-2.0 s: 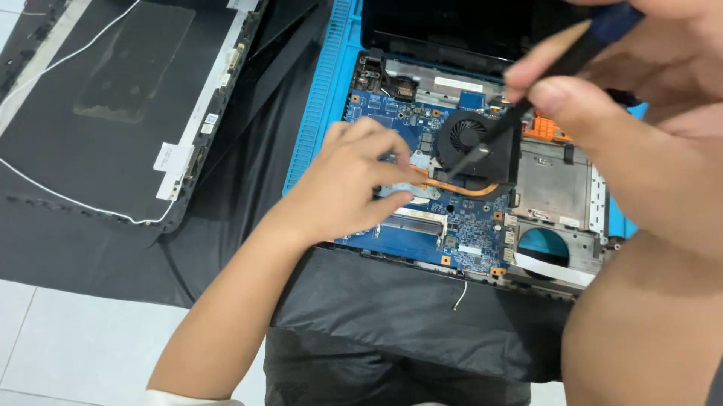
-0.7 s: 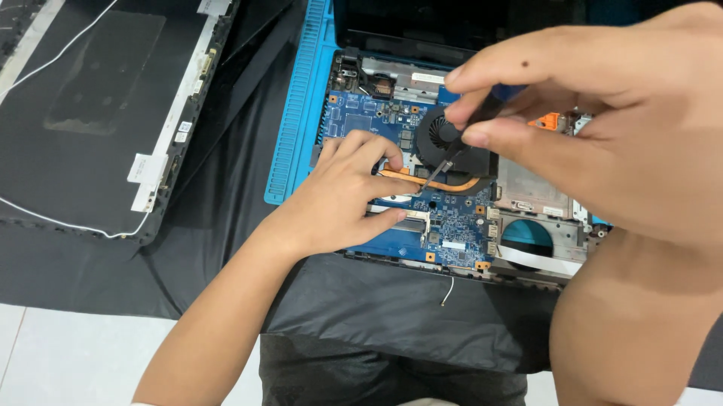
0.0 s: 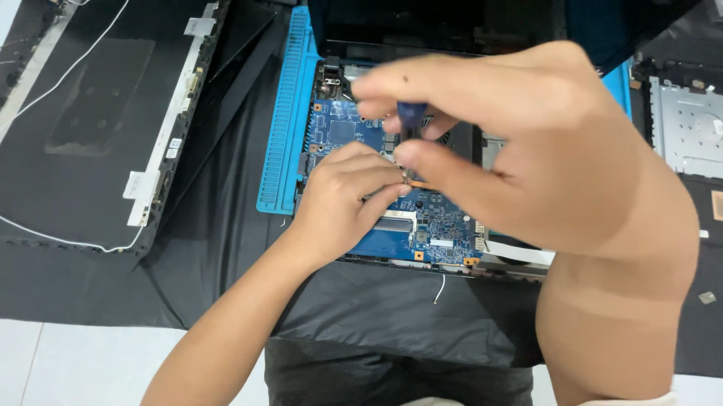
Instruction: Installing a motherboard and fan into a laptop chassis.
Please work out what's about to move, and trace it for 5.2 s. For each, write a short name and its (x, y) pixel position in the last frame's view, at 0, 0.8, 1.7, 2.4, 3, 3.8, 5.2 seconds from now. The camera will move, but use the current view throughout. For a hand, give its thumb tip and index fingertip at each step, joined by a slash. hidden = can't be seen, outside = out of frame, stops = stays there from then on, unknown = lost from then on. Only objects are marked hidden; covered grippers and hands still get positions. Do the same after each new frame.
blue-capped black screwdriver: (411, 126) (424, 126) (500, 68) (508, 47) (459, 88) (557, 19) (543, 92)
left hand: (405, 191)/(401, 180) (399, 198)/(401, 178) (403, 214)/(395, 143) (402, 173)/(404, 143) (384, 117)/(390, 93) (379, 97)/(376, 70) (386, 119)/(376, 80)
right hand: (413, 138)/(399, 93) (414, 139)/(391, 88) (533, 20)/(518, 20) (492, 76)/(492, 59) (452, 101)/(466, 101) (494, 55)/(525, 40) (491, 105)/(499, 88)

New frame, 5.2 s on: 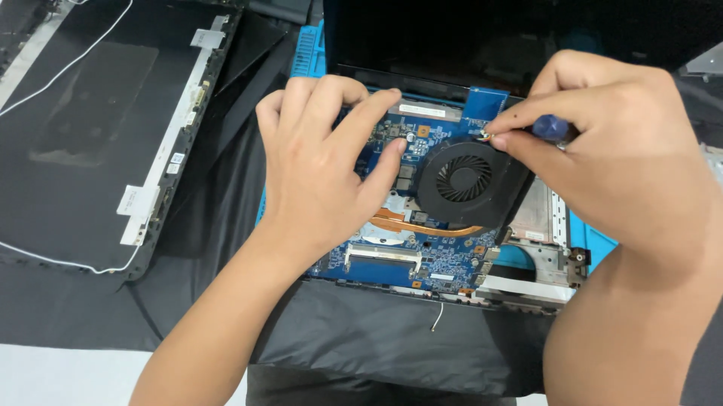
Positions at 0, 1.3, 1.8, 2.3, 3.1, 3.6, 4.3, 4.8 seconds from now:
blue-capped black screwdriver: (552, 130) (571, 101) (578, 93) (578, 92) (522, 168) (491, 211) (490, 221) (558, 170)
blue motherboard with cooling fan: (400, 201) (402, 201) (399, 198) (399, 197) (405, 192) (425, 194) (426, 196) (424, 183)
left hand: (394, 143)/(389, 105) (397, 149)/(395, 105) (403, 146)/(394, 103) (397, 156)/(400, 100) (377, 147)/(379, 94) (362, 128)/(346, 26) (370, 159)/(360, 48) (336, 120)/(361, 47)
right hand: (500, 137)/(509, 121) (499, 138)/(528, 113) (503, 136)/(514, 107) (502, 133)/(515, 114) (417, 231)/(393, 189) (478, 194)/(457, 164) (484, 206)/(455, 168) (527, 152)/(534, 139)

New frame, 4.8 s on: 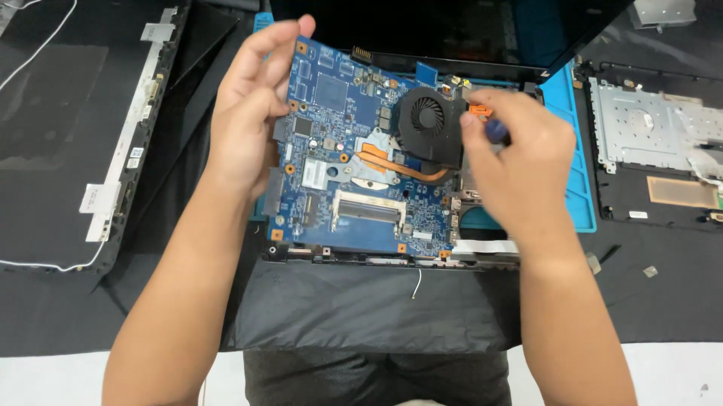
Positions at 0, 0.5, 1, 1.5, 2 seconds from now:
blue-capped black screwdriver: (496, 131) (465, 137) (465, 140) (485, 127) (489, 120)
blue motherboard with cooling fan: (371, 156) (361, 176) (363, 176) (375, 174) (387, 173)
left hand: (283, 107)/(295, 33) (304, 113)/(294, 106) (312, 117)/(307, 94) (316, 108)/(307, 86) (445, 264)/(476, 202)
right hand: (467, 117)/(471, 104) (439, 146)/(457, 118) (434, 165)/(449, 101) (471, 144)/(469, 139) (473, 133)/(470, 114)

